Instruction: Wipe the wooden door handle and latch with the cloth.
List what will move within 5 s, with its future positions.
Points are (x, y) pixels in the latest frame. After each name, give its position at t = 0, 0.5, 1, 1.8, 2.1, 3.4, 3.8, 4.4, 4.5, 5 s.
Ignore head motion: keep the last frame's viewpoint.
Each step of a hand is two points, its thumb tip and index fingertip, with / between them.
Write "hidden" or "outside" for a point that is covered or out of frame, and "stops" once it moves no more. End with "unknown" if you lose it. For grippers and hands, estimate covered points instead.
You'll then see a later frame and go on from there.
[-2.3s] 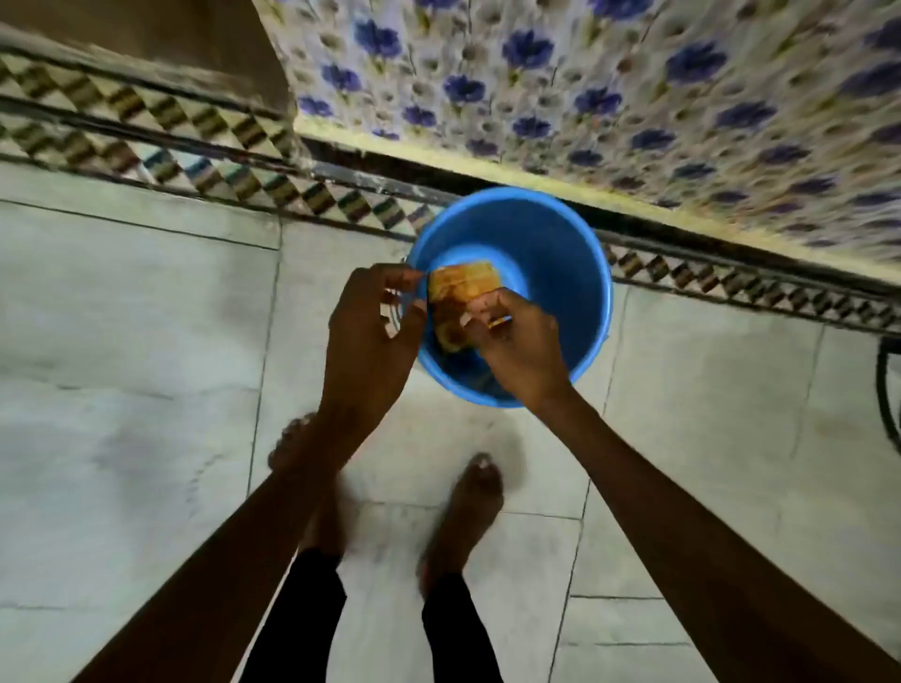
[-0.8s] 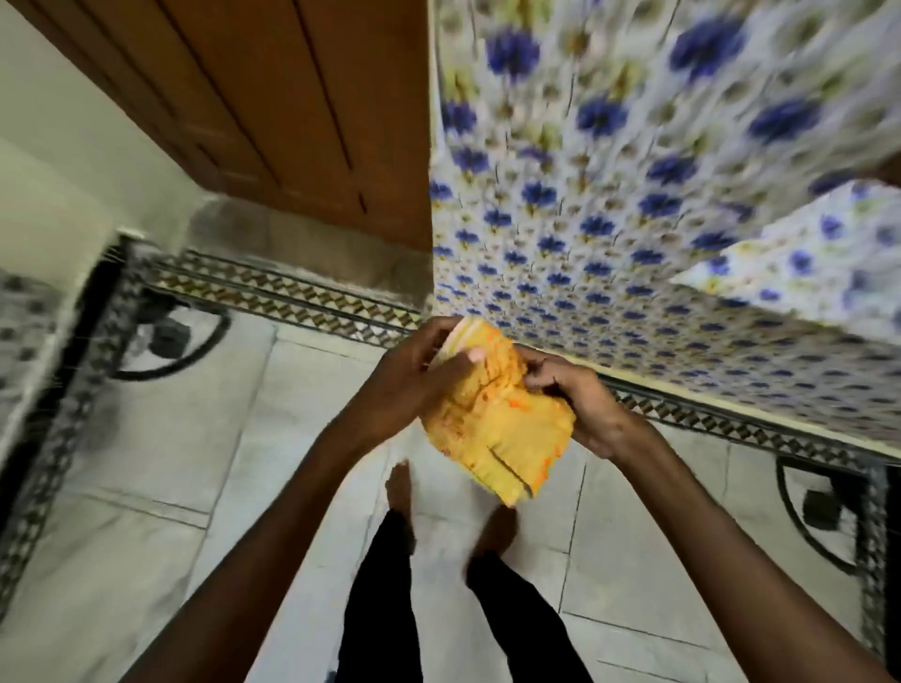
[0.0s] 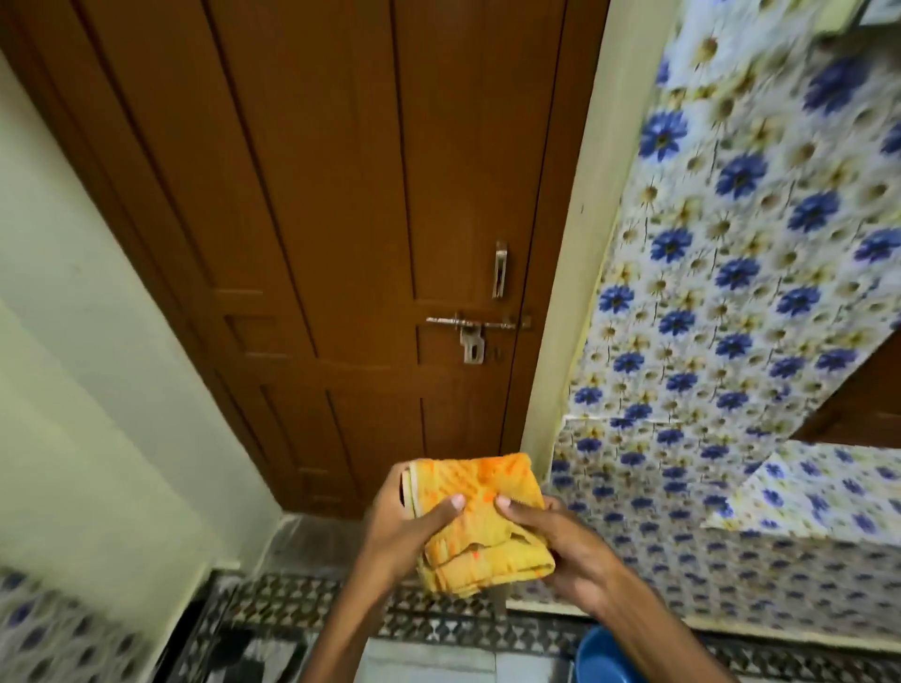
yellow-orange cloth: (479, 521) (510, 361) (501, 246) (504, 256) (498, 302) (525, 286) (515, 278) (500, 292) stops
left hand: (473, 498)/(437, 469) (441, 338)/(436, 326) (440, 248)/(443, 215) (440, 254)/(446, 221) stops
right hand: (494, 507)/(481, 501) (521, 357)/(519, 351) (497, 285)/(496, 229) (493, 291)/(501, 253) (483, 325)/(494, 297) (516, 284)/(527, 267) (509, 273)/(512, 258) (490, 289)/(494, 267) (496, 285)/(494, 267) (490, 308)/(506, 276)

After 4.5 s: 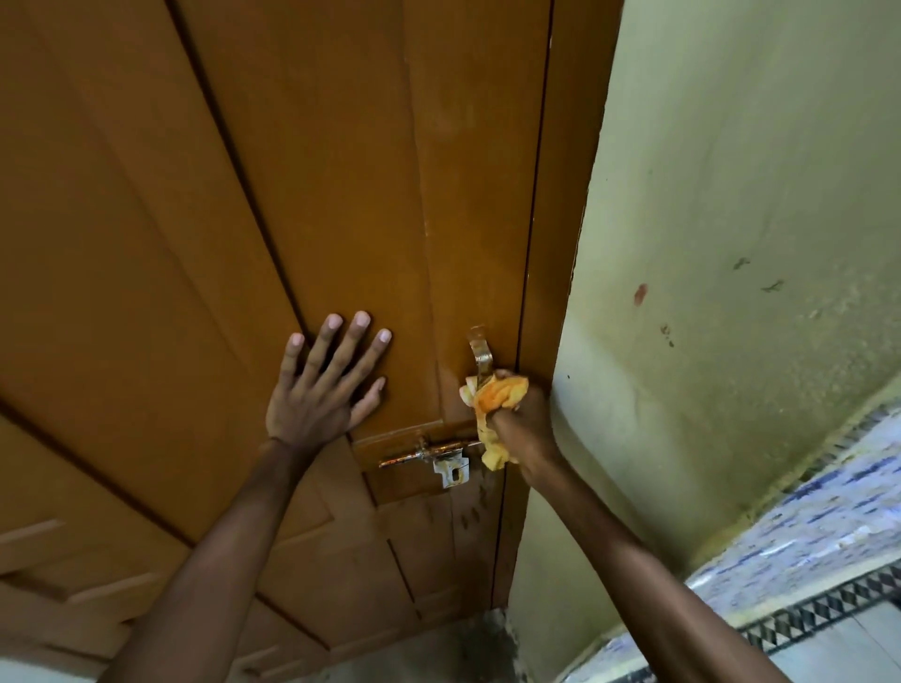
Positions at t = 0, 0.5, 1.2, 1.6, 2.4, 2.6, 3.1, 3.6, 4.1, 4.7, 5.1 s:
yellow-orange cloth: (494, 408) (490, 409) (477, 429) (481, 434) (505, 365) (494, 409) (498, 473) (474, 488) (437, 472) (437, 481) (444, 488)
right hand: (485, 402)/(475, 378) (479, 431)/(492, 381) (481, 418)/(455, 411) (486, 421)/(467, 419) (476, 417)/(468, 388) (458, 459)/(455, 418) (496, 473)/(489, 457) (493, 471)/(478, 466) (439, 460)/(429, 460) (421, 500)/(413, 486) (440, 493)/(436, 480)

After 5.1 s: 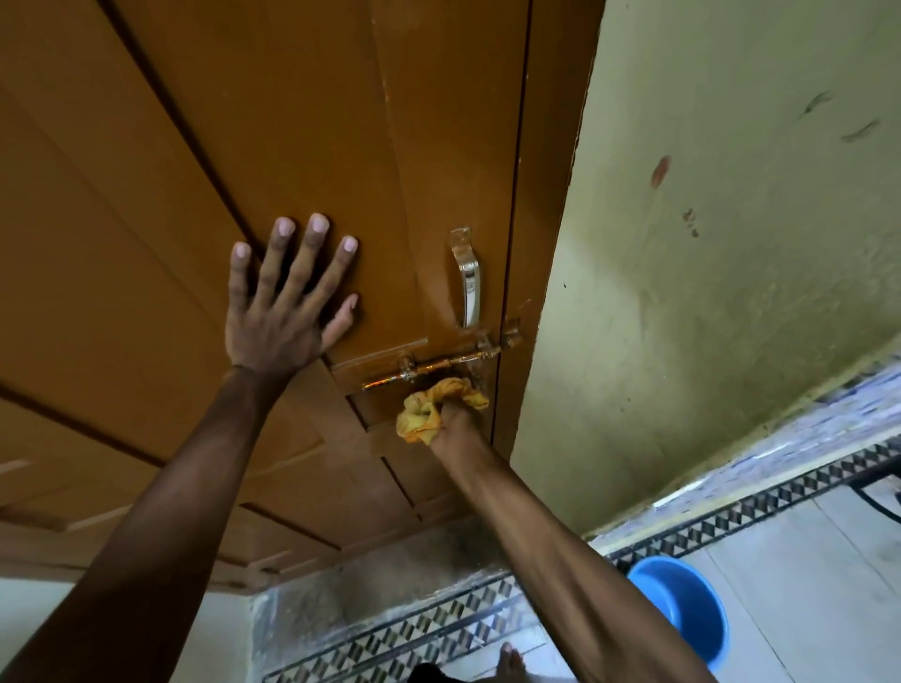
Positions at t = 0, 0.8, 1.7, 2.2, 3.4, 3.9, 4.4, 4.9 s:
yellow-orange cloth: (432, 408) (463, 373) (448, 376) (483, 432) (433, 407) (394, 387) (380, 400) (369, 396)
metal door latch with hasp: (438, 372) (379, 389) stops
right hand: (428, 413)/(423, 401) (441, 401)/(445, 352) (442, 404)/(433, 364) (506, 444)/(499, 408) (435, 428)/(436, 381) (359, 427)/(374, 377) (386, 424)/(357, 411) (376, 422)/(372, 368)

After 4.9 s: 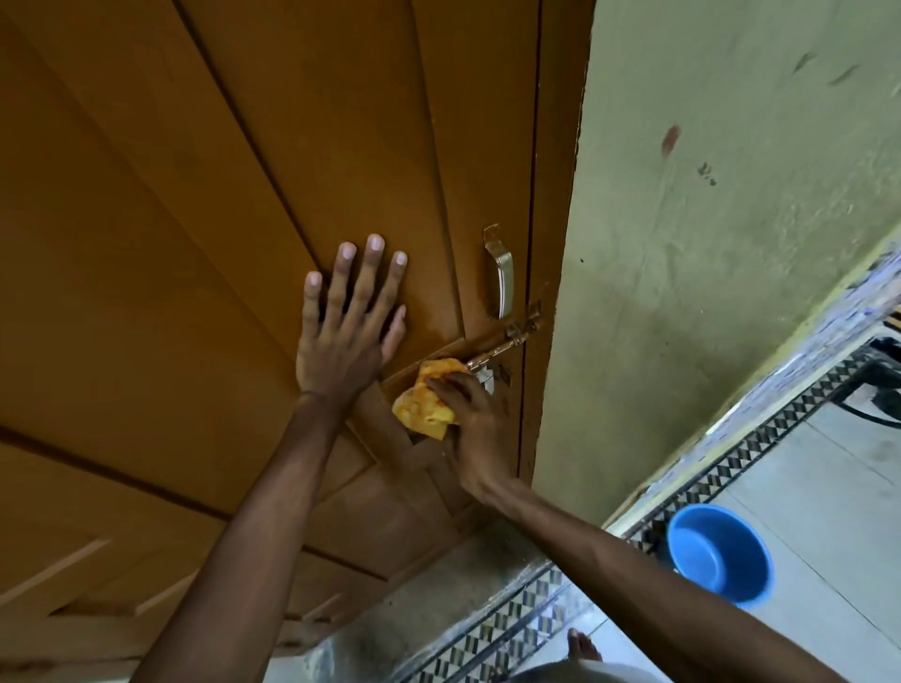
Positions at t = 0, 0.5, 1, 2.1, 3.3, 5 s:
yellow-orange cloth: (429, 399) (434, 401) (412, 406) (405, 435) (475, 434) (470, 416)
metal door latch with hasp: (481, 373) (481, 373) (481, 373) (481, 373) (481, 373) (487, 355)
right hand: (439, 422)/(428, 371) (458, 425)/(438, 381) (432, 423)/(419, 376) (422, 430)/(394, 400) (502, 421)/(478, 431) (483, 409)/(475, 401)

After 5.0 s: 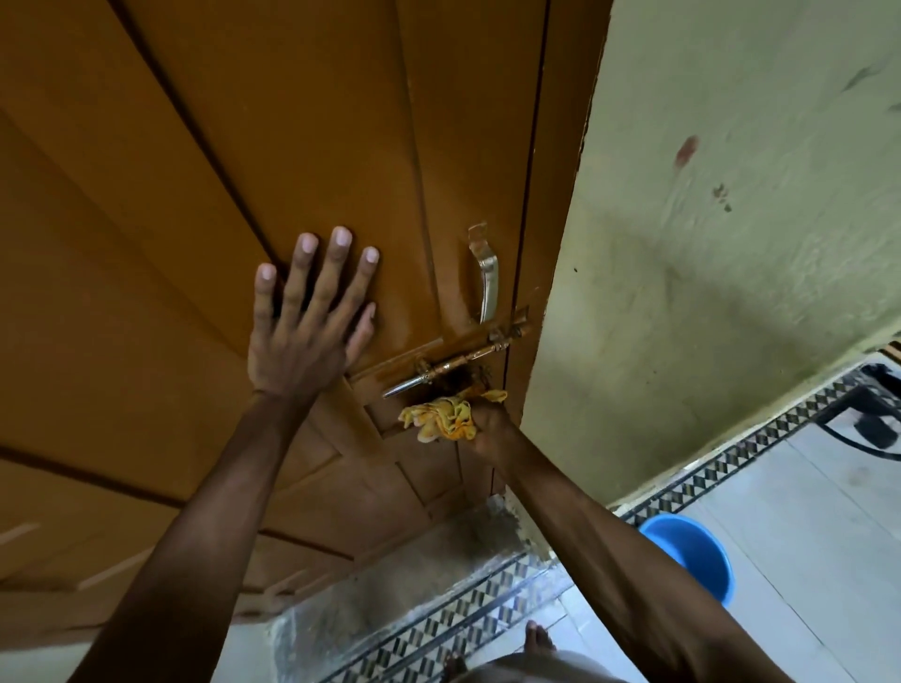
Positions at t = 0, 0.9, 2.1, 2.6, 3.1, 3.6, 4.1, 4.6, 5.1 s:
yellow-orange cloth: (445, 417) (529, 414) (470, 407) (488, 437) (515, 460) (512, 465) (477, 368) (464, 380) (397, 415)
metal door latch with hasp: (453, 375) (467, 395) (475, 396) (468, 395) (473, 398) (473, 400) (451, 401) stops
left hand: (366, 300)/(358, 248) (385, 420)/(394, 394) (390, 400)/(396, 386) (387, 408)/(392, 387) (391, 396)/(392, 382) (387, 400)/(386, 376) (390, 402)/(390, 384) (386, 406)/(388, 382) (326, 348)/(337, 298)
right hand: (459, 411)/(452, 400) (532, 395)/(526, 382) (463, 367)/(460, 388) (477, 408)/(473, 422) (502, 441)/(494, 445) (492, 449)/(496, 440) (472, 404)/(450, 350) (468, 417)/(448, 365) (416, 387)/(402, 389)

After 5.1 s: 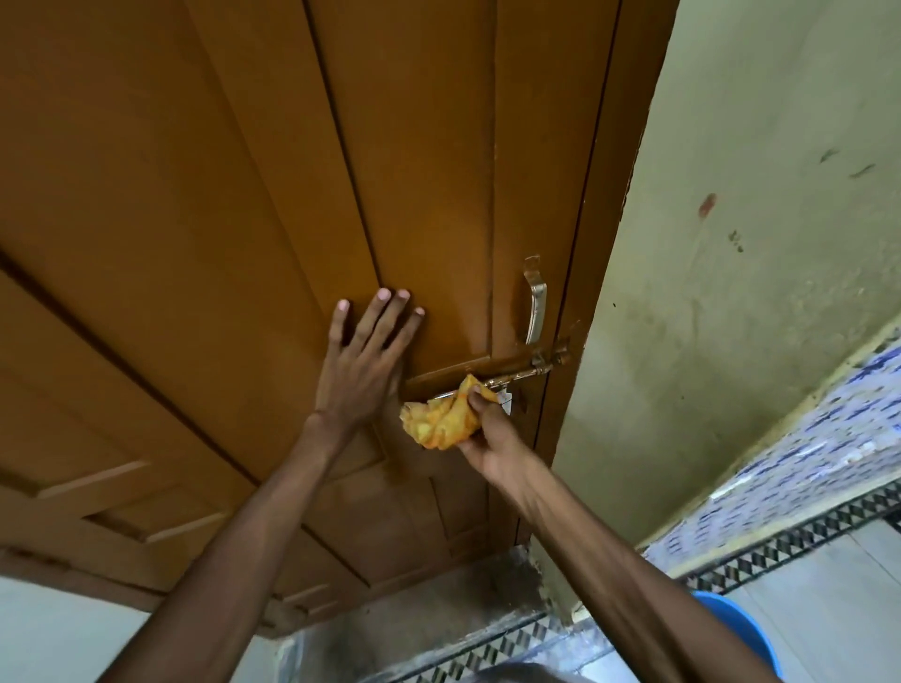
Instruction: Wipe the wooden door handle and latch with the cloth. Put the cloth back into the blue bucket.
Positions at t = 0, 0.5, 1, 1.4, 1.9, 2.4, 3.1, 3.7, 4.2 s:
yellow-orange cloth: (445, 415) (440, 420) (435, 424) (486, 456) (474, 424) (512, 471) (715, 669) outside outside
left hand: (396, 347)/(412, 305) (401, 345)/(415, 305) (402, 344)/(414, 304) (400, 341)/(413, 300) (411, 358)/(428, 307) (407, 362)/(428, 306) (680, 604)/(674, 604) (841, 668)/(811, 668) outside/(889, 680)

